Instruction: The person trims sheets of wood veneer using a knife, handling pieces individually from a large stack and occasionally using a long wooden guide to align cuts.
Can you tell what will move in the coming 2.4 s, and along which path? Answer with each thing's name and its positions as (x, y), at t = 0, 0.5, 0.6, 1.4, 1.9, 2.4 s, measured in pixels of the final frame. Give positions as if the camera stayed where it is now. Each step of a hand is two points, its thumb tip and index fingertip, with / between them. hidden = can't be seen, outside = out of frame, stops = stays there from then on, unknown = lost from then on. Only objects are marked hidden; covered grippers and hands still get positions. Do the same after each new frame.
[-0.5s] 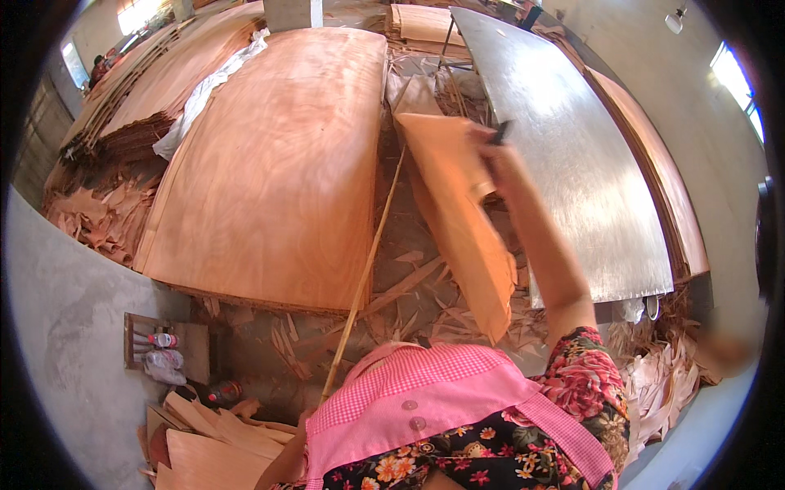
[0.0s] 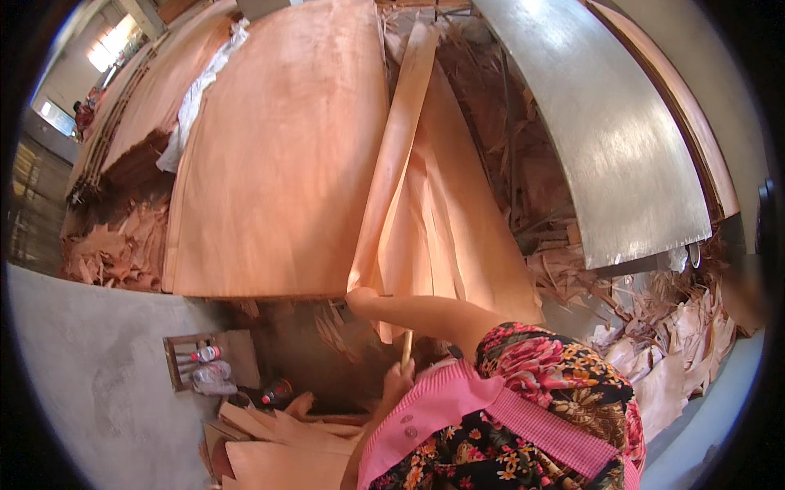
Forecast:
wood veneer sheet: (432, 196) (424, 211) (419, 214) (408, 175) (550, 123) (619, 164)
long wooden guide stick: (407, 347) (407, 333) (407, 330) (406, 304) (548, 269) (658, 260)
small black knife: (447, 181) (381, 260) (421, 244) (418, 261) (577, 181) (665, 193)
left hand: (412, 362)/(408, 371) (413, 337)/(396, 332) (407, 331)/(393, 326) (418, 339)/(415, 345) (574, 291)/(565, 264) (568, 235)/(554, 217)
right hand: (351, 307)/(354, 302) (385, 268)/(378, 260) (413, 253)/(414, 248) (405, 271)/(410, 270) (556, 183)/(553, 185) (653, 196)/(650, 197)

